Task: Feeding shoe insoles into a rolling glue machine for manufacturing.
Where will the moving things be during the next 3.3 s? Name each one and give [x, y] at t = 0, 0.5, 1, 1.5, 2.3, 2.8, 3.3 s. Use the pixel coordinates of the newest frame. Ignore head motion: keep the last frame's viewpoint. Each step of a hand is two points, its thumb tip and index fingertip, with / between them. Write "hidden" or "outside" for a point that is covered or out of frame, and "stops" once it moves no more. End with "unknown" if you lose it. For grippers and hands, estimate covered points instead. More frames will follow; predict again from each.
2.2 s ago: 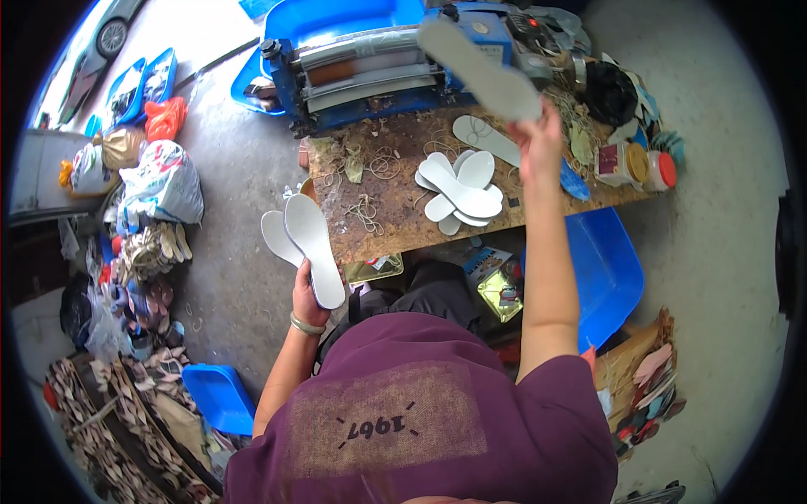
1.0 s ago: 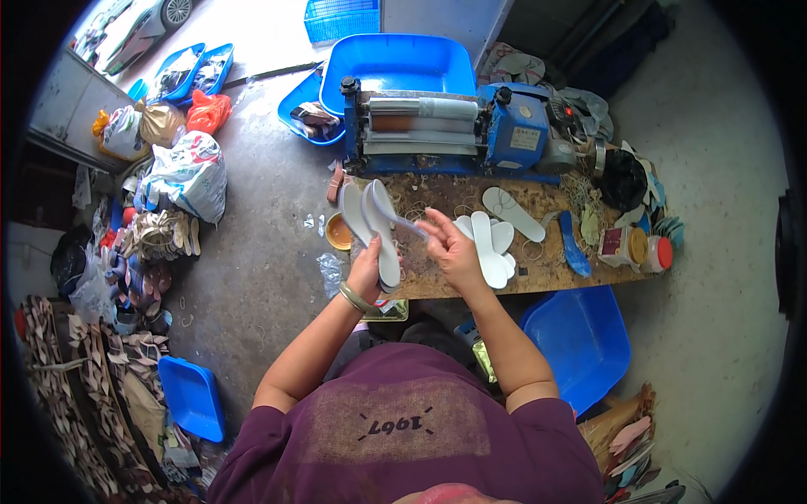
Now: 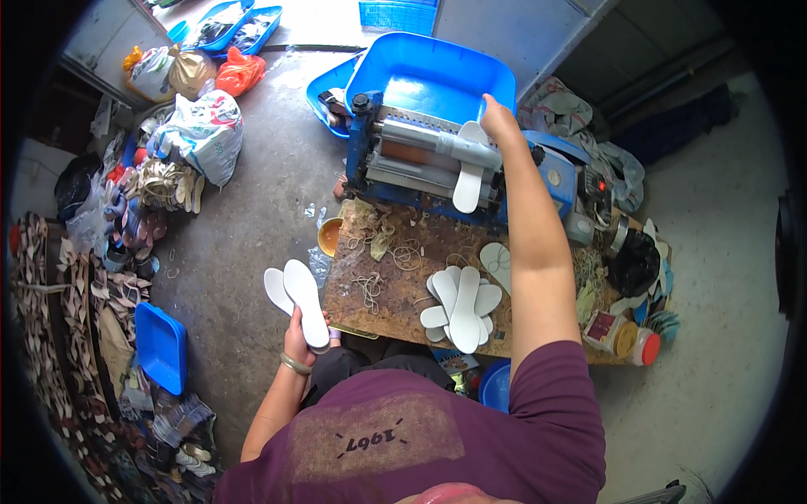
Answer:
white insole: [470, 168] [478, 128] [543, 149] [464, 311] stops
white insole: [306, 301] [295, 334] [329, 298] [377, 305] [462, 194] [470, 149] [482, 105]
white insole: [279, 292] [267, 328] [300, 281] [344, 290] [297, 303] [292, 331] [292, 325]
left hand: [296, 306]/[315, 305] [288, 342]/[305, 335] [317, 311]/[333, 307] [363, 322]/[372, 311] [310, 309]/[322, 316] [304, 331]/[318, 336] [307, 327]/[320, 332]
right hand: [489, 115]/[485, 95] [487, 88]/[484, 72] [577, 183]/[596, 162] [455, 329]/[470, 311] [468, 222]/[468, 214] [477, 111]/[474, 102] [497, 75]/[489, 69]

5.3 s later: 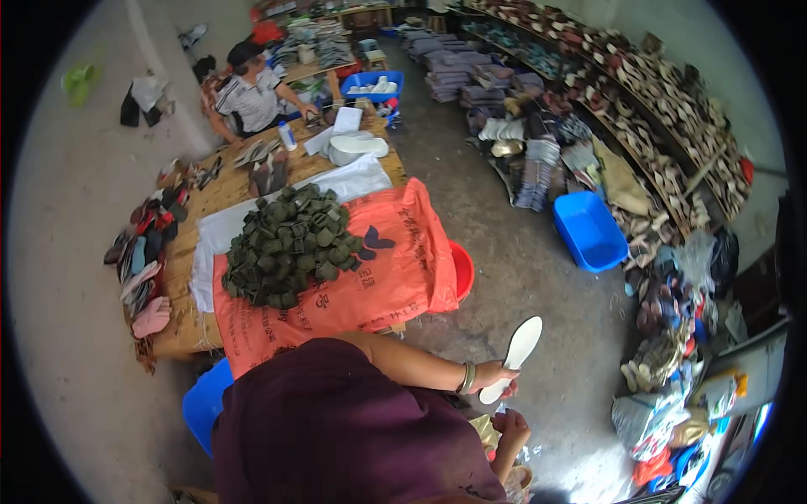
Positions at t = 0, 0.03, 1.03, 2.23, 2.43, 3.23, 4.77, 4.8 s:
white insole: [513, 358] [512, 355] [564, 285] [586, 292] [591, 287] [575, 278] [566, 296] [566, 299]
left hand: [519, 372]/[519, 378] [519, 368]/[521, 375] [569, 277]/[583, 279] [595, 294]/[609, 295] [600, 286]/[612, 288] [584, 277]/[593, 269] [577, 288]/[586, 296] [579, 293]/[588, 303]
right hand: [509, 411]/[504, 410] [511, 407]/[506, 405] [545, 327]/[555, 315] [576, 332]/[571, 318] [574, 333]/[563, 311] [533, 355]/[551, 342] [538, 333]/[566, 317] [540, 333]/[569, 318]

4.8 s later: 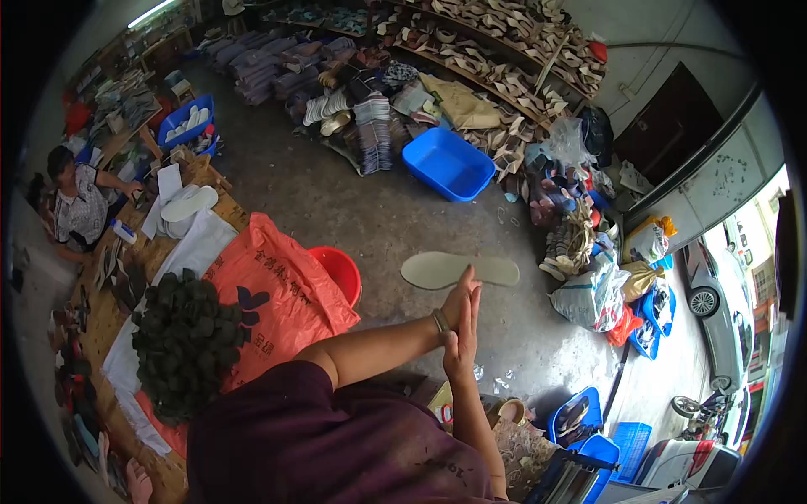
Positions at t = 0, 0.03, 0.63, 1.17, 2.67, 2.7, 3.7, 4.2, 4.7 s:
white insole: [459, 270] [461, 273] [456, 254] [456, 251] [535, 495] [531, 502] outside outside outside
left hand: [467, 261]/[479, 257] [471, 265]/[484, 262] [472, 258]/[477, 242] [460, 271]/[475, 260] [513, 411]/[526, 421] [519, 424]/[529, 432] [505, 428]/[507, 428] [511, 431]/[512, 431] [515, 433]/[513, 436]
right hand: [450, 332]/[470, 297] [452, 331]/[473, 296] [465, 349]/[454, 318] [481, 345]/[486, 328] [516, 495]/[518, 488] [509, 502]/[510, 495] outside outside outside

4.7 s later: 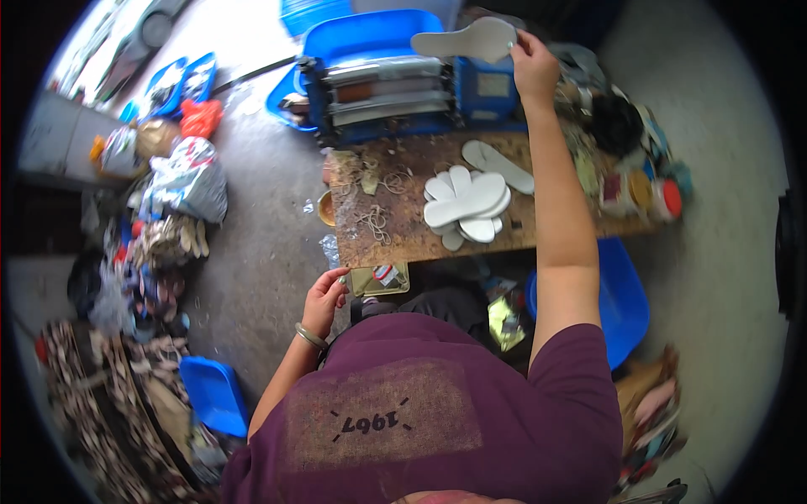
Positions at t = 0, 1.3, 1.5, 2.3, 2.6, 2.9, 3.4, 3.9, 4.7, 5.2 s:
white insole: [465, 42] [468, 207] [468, 207] [468, 207] [468, 207] [468, 207] [468, 207] [468, 207] [468, 207] [478, 200]
left hand: [341, 283]/[347, 272] [328, 217]/[329, 209] [302, 270]/[304, 265] [317, 285]/[318, 278] [327, 288]/[328, 282] [351, 276]/[350, 268] [478, 179]/[478, 172] [441, 270]/[446, 256] [420, 208]/[418, 210] [422, 202]/[421, 194]
right hand: [512, 52]/[512, 40] [457, 128]/[469, 133] [447, 122]/[453, 132] [482, 110]/[490, 108] [538, 64]/[545, 50] [529, 51]/[535, 34] [356, 118]/[367, 79] [355, 185]/[367, 167] [461, 245]/[471, 243] [445, 236]/[452, 227]

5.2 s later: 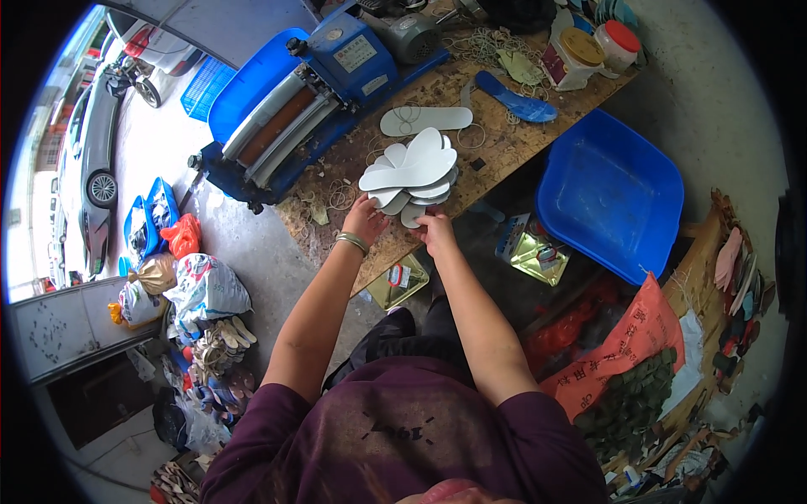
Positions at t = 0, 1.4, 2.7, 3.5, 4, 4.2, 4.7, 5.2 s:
white insole: [410, 170] outside outside [563, 488] stops
stack of white insoles: [410, 176] outside outside [561, 484] stops
left hand: [373, 201]/[371, 194] outside outside [479, 495]/[483, 484] [503, 503]/[510, 495] outside/[534, 500] outside outside
right hand: [417, 218]/[420, 205] outside outside [542, 488]/[550, 480] [528, 487]/[543, 476] [529, 503]/[536, 492] outside outside

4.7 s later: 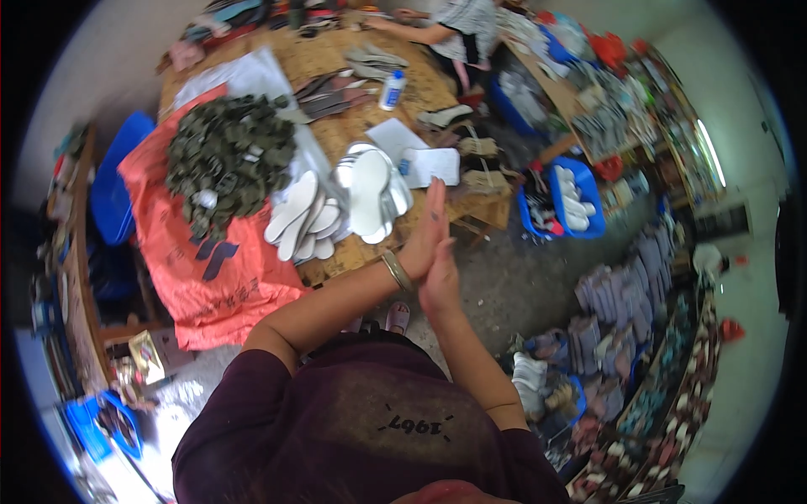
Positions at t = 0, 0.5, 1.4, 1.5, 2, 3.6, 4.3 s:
left hand: [441, 221]/[439, 185] [555, 274]/[560, 250] [636, 391]/[641, 384] [629, 409]/[625, 406] [646, 384]/[642, 381] [505, 272]/[502, 262] [479, 257]/[475, 247]
right hand: [460, 236]/[439, 210] [549, 300]/[543, 277] [636, 399]/[648, 388] [643, 419]/[651, 405] [634, 388]/[645, 392] [542, 334]/[545, 315] [665, 254]/[675, 246]

